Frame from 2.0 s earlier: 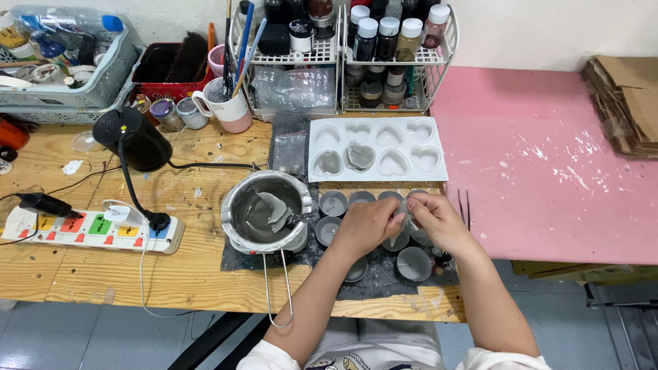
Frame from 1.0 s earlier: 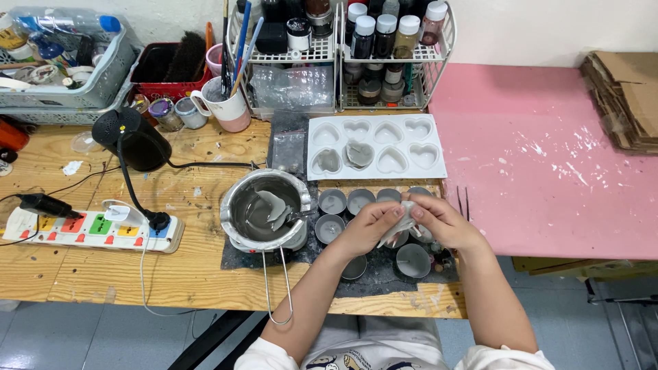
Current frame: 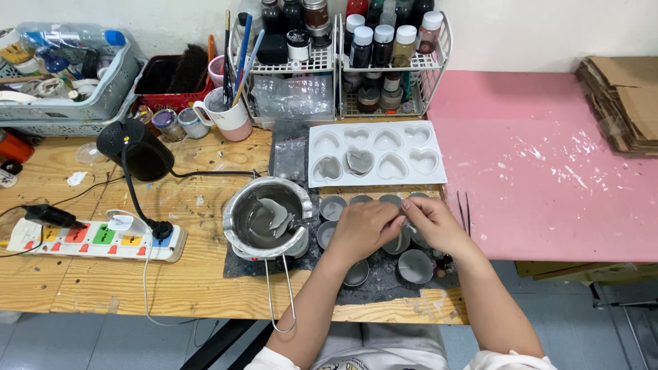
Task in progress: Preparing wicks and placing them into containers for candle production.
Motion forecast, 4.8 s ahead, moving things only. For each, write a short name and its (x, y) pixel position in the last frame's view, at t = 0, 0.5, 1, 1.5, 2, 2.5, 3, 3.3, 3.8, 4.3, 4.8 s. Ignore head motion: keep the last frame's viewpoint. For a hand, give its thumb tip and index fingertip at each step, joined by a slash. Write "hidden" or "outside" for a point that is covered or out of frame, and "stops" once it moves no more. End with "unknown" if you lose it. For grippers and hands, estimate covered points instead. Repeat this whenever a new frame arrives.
gray wax piece: (402, 218) (402, 216) (401, 202) (391, 197) (382, 207) (391, 214) (387, 212) (387, 203) stops
left hand: (404, 220)/(390, 220) (399, 212)/(393, 218) (396, 205)/(381, 220) (389, 202)/(390, 212) (397, 224)/(393, 213) (402, 226)/(393, 217) (395, 217)/(401, 221) (390, 206)/(393, 200) (387, 203)/(385, 213) (382, 203)/(384, 221) (388, 207)/(390, 220)
right hand: (404, 206)/(402, 220) (409, 199)/(404, 213) (414, 202)/(407, 192) (400, 207)/(406, 214) (402, 205)/(406, 219) (409, 199)/(405, 223) (405, 200)/(399, 222) (388, 225)/(410, 215) (397, 210)/(404, 209) stops

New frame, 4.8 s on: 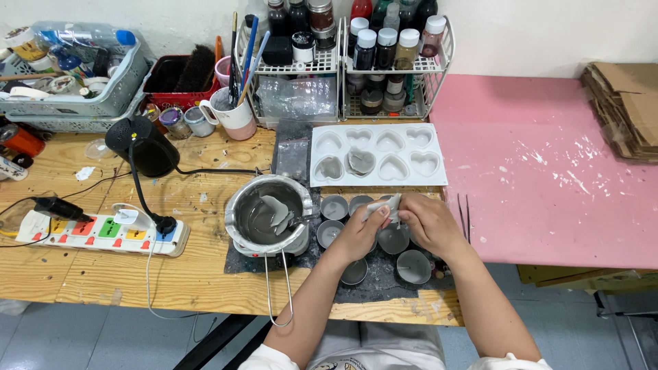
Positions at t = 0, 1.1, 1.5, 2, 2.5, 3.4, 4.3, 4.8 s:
left hand: (386, 208)/(388, 221) (383, 204)/(387, 220) (395, 214)/(401, 213) (390, 209)/(397, 211) (393, 209)/(394, 210) (379, 208)/(388, 196) (384, 208)/(387, 197) (379, 200)/(394, 216)
right hand: (398, 211)/(405, 212) (397, 208)/(403, 208) (398, 208)/(397, 205) (396, 206)/(398, 208) (397, 207)/(400, 212) (394, 204)/(398, 205) (395, 215)/(402, 215) (410, 201)/(410, 206)

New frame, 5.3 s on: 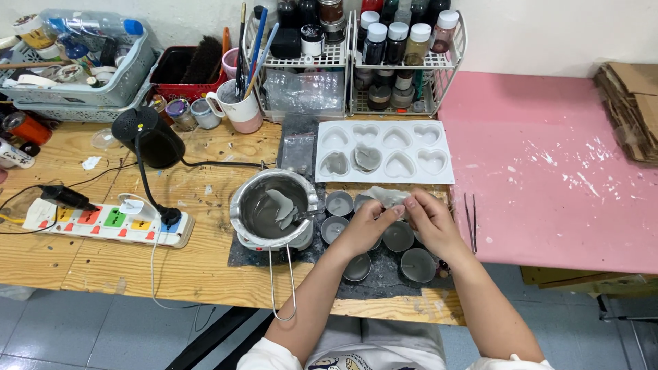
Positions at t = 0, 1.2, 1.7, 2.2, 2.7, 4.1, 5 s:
gray wax piece: (389, 197) (404, 200) (413, 206) (413, 208) (412, 211) (407, 204) (409, 203)
left hand: (401, 210)/(404, 217) (408, 215)/(391, 205) (409, 216)/(401, 207) (409, 216)/(398, 211) (402, 215)/(396, 212) (405, 209)/(404, 224) (398, 204)/(401, 224)
right hand: (408, 202)/(406, 214) (423, 195)/(414, 208) (422, 197)/(413, 204) (420, 195)/(417, 213) (417, 199)/(419, 218) (422, 203)/(412, 212) (419, 208)/(414, 212)

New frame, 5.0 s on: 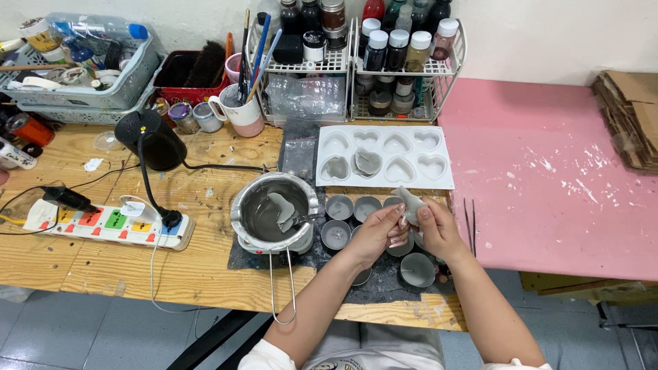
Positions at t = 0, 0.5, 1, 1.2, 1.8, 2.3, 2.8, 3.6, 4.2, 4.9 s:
gray wax piece: (410, 205) (421, 196) (410, 198) (406, 202) (406, 207) (403, 202) (399, 197) (397, 196) (397, 198) (413, 196)
candle wick with metal tab: (401, 221) (415, 209) (406, 218) (405, 222) (408, 222) (410, 222) (408, 222) (405, 222) (405, 224) (402, 211)
left hand: (399, 206)/(402, 226) (393, 203)/(401, 200) (396, 207)/(406, 217) (401, 211)/(403, 223) (405, 214)/(402, 220) (407, 215)/(403, 228) (413, 222)/(401, 221) (403, 215)/(395, 227) (400, 217)/(395, 229) (397, 209)/(396, 221)
right hand: (420, 210)/(414, 214) (443, 202)/(422, 201) (426, 209)/(410, 195) (417, 215)/(406, 197) (411, 208)/(415, 213) (412, 202)/(413, 206) (413, 196)/(407, 208) (407, 199)/(411, 208) (406, 200)/(411, 211) (425, 189)/(419, 208)

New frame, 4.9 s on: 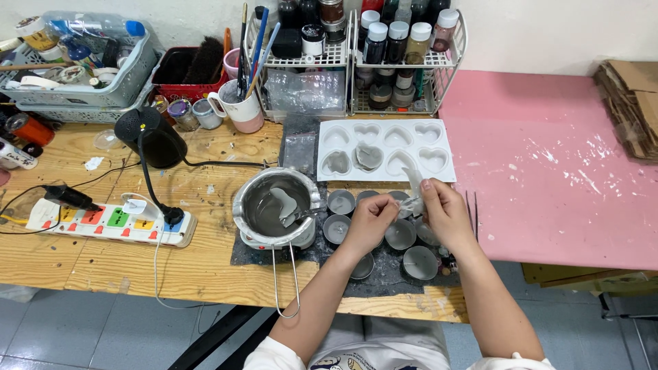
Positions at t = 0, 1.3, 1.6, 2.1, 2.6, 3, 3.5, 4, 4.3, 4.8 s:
gray wax piece: (413, 191) (460, 180) (450, 187) (416, 203) (400, 209) (451, 190) (292, 219) (274, 220) stops
candle wick with metal tab: (402, 207) (445, 194) (439, 203) (405, 222) (397, 240) (375, 252) (383, 260) (383, 247) (393, 235) (406, 234)
left hand: (397, 204)/(396, 216) (415, 212)/(412, 205) (361, 242)/(364, 224) (345, 254)/(339, 234) (398, 257)/(392, 245) (375, 258)/(371, 246) (386, 261)/(385, 250) (387, 251)/(383, 240) (394, 240)/(391, 229) (401, 241)/(402, 231)
right hand: (425, 183)/(420, 203) (476, 174)/(458, 181) (469, 181)/(448, 191) (432, 201)/(420, 215) (411, 210)/(403, 222) (468, 187)/(450, 196) (306, 222)/(303, 212) (292, 217)/(289, 209) (411, 199)/(407, 195) (414, 237)/(407, 240)

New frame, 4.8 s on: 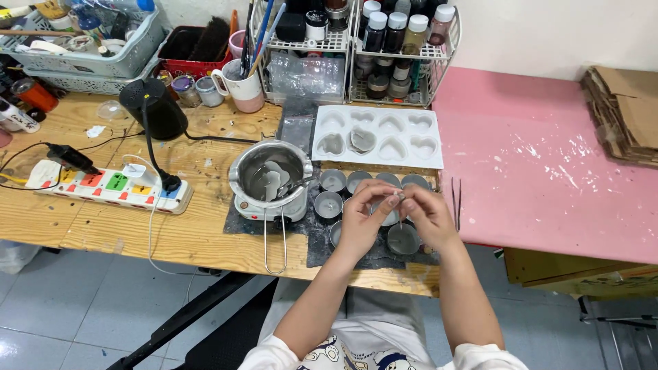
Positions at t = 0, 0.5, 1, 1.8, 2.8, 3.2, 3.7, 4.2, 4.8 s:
candle wick with metal tab: (399, 196) (400, 201) (400, 216) (401, 209) (403, 208) (405, 210) (407, 211) (391, 208) (392, 205)
left hand: (394, 201)/(396, 193) (396, 200)/(395, 192) (393, 199)/(391, 191) (398, 205)/(397, 199) (398, 210)/(398, 210) (399, 210)/(399, 212) (400, 214)/(393, 207) (394, 210)/(389, 214) (393, 206)/(385, 210)
right hand: (407, 200)/(399, 204) (399, 204)/(393, 198) (407, 207)/(401, 209) (410, 201)/(392, 208) (417, 208)/(403, 212) (419, 211)/(406, 216) (418, 218)/(413, 210) (392, 212)/(397, 205) (395, 207)/(393, 205)

